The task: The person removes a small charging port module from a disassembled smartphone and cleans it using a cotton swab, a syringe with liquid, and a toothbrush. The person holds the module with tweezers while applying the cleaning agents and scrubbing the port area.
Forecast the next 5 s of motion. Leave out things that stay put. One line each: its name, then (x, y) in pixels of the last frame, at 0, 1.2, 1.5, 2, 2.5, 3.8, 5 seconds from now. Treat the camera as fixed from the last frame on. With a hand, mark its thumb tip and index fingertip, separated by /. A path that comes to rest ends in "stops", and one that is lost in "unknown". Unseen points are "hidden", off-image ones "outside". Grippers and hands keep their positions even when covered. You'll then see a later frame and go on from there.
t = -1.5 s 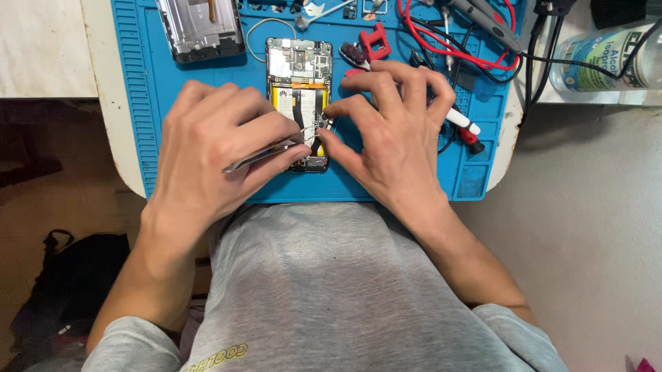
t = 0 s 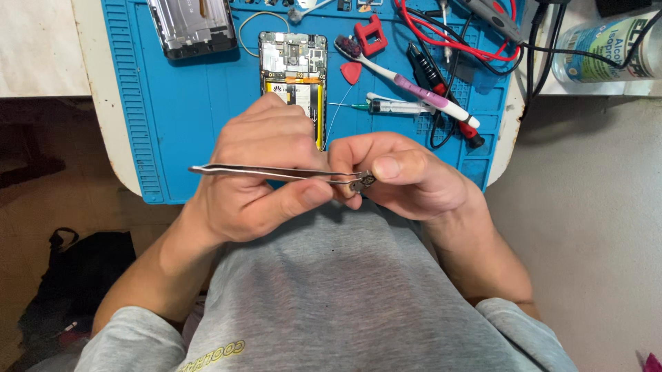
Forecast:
metal tweezers: (274, 173) (248, 128) (248, 117) (249, 118) (247, 118) (237, 116) (240, 113)
small phone module: (362, 182) (325, 132) (321, 117) (325, 117) (324, 115) (313, 114) (320, 108)
purple and white toothbrush: (408, 86) (405, 82) (428, 133) (398, 146) (402, 144) (389, 44) (437, 64)
white cotton swab: (388, 99) (388, 99) (388, 99) (388, 99) (388, 99) (370, 102) (347, 125)
left hand: (324, 187)/(319, 188) (289, 115)/(304, 166) (280, 102)/(302, 150) (287, 103)/(313, 150) (283, 102)/(309, 153) (272, 100)/(297, 150) (278, 100)/(302, 147)
right hand: (379, 168)/(348, 190) (408, 86)/(425, 77) (459, 154)/(437, 149) (414, 156)/(408, 161) (416, 153)/(408, 158) (387, 92)/(409, 93) (339, 115)/(349, 125)

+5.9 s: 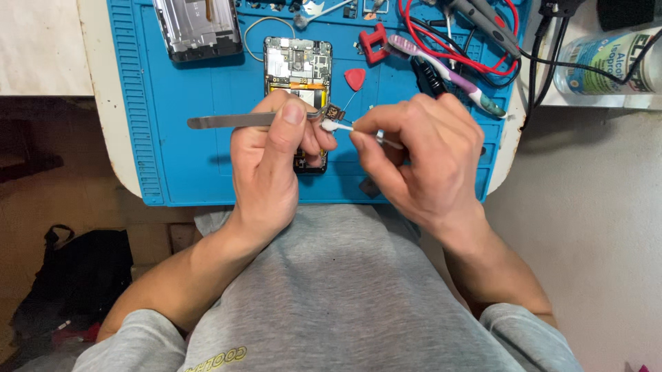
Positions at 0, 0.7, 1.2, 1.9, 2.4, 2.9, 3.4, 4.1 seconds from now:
purple and white toothbrush: (447, 73) (447, 73) (447, 73) (447, 73) (447, 73) (450, 66) (419, 124) (420, 128)
white cotton swab: (362, 134) (375, 136) (383, 121) (391, 122) stops
right hand: (357, 125)/(364, 130) (367, 134)/(375, 134) (379, 118)/(385, 119) (430, 88)/(434, 84) (466, 103)/(476, 114) (454, 72)/(464, 68) (426, 131)/(438, 119) (426, 133)/(442, 128)

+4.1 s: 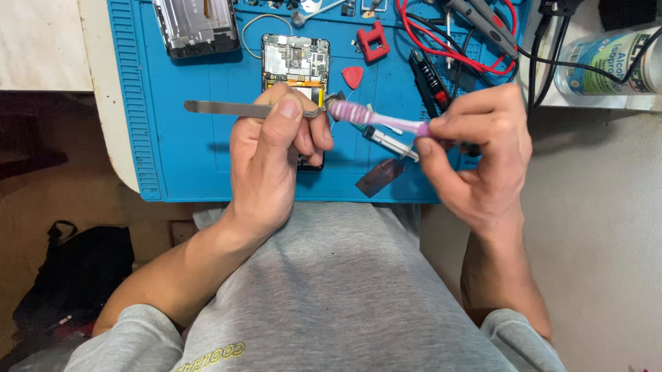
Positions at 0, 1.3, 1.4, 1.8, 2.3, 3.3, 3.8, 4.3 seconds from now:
metal tweezers: (252, 111) (309, 217) (309, 214) (277, 165) (279, 162) (260, 125) stops
small phone module: (333, 104) (366, 157) (369, 156) (369, 154) (366, 152) (338, 118) stops
purple and white toothbrush: (416, 127) (423, 108) (430, 119) (438, 148) (433, 165) (432, 97) (445, 63) (445, 63)
left hand: (292, 100)/(309, 151) (351, 178)/(317, 182) (351, 182)/(315, 182) (332, 158)/(333, 183) (332, 153)/(336, 186) (298, 110)/(314, 158) (291, 109)/(309, 159) (293, 107)/(312, 154)
right hand: (423, 133)/(439, 127) (382, 157)/(372, 144) (384, 165)/(381, 144) (368, 177)/(393, 144) (358, 177)/(394, 145) (431, 103)/(457, 106) (453, 94)/(468, 86) (425, 100)/(440, 101)

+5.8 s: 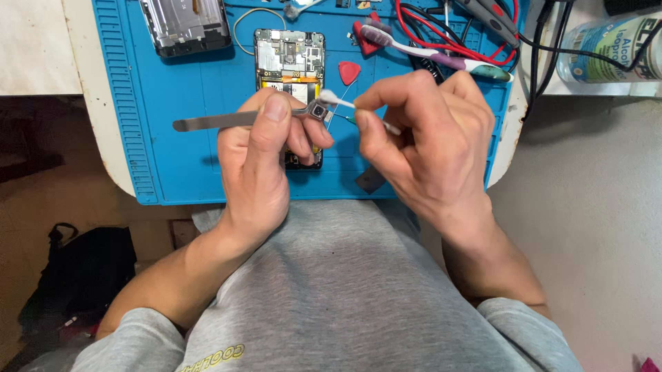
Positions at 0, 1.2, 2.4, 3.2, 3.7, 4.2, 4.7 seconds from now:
metal tweezers: (240, 119) (298, 216) (319, 194) (299, 171) (297, 171) (300, 173) (289, 156)
small phone module: (321, 109) (366, 147) (382, 144) (373, 139) (373, 143) (376, 146) (376, 130)
white cotton swab: (360, 110) (389, 93) stops
left hand: (276, 101)/(305, 154) (349, 190)/(321, 169) (369, 185)/(342, 151) (328, 155)/(330, 175) (327, 158)/(326, 179) (328, 159)/(330, 180) (312, 140)/(318, 152)
right hand: (361, 106)/(369, 108) (398, 106)/(412, 95) (363, 160)/(366, 165) (366, 162)/(390, 109) (365, 155)/(383, 126) (369, 144)/(387, 135) (374, 135)/(387, 122)

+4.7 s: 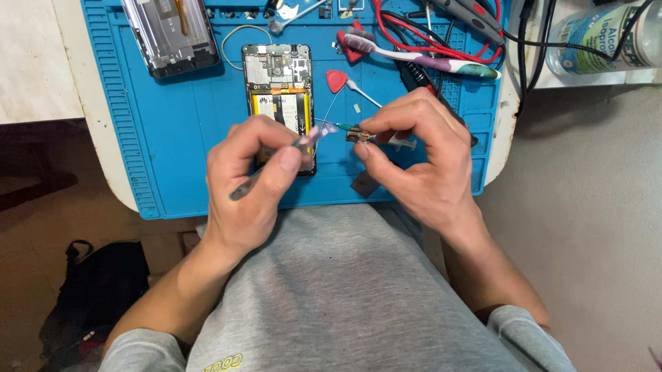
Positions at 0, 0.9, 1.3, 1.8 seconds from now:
metal tweezers: (274, 165) (316, 132) (320, 136) (298, 148)
small phone module: (359, 135) (342, 142) (359, 129) (382, 113)
left hand: (294, 149)/(303, 160) (333, 123)/(327, 129) (338, 125)/(335, 136) (317, 135)/(315, 144)
right hand: (358, 140)/(368, 127) (334, 154)/(343, 134) (347, 143)/(353, 137) (389, 119)/(397, 99)

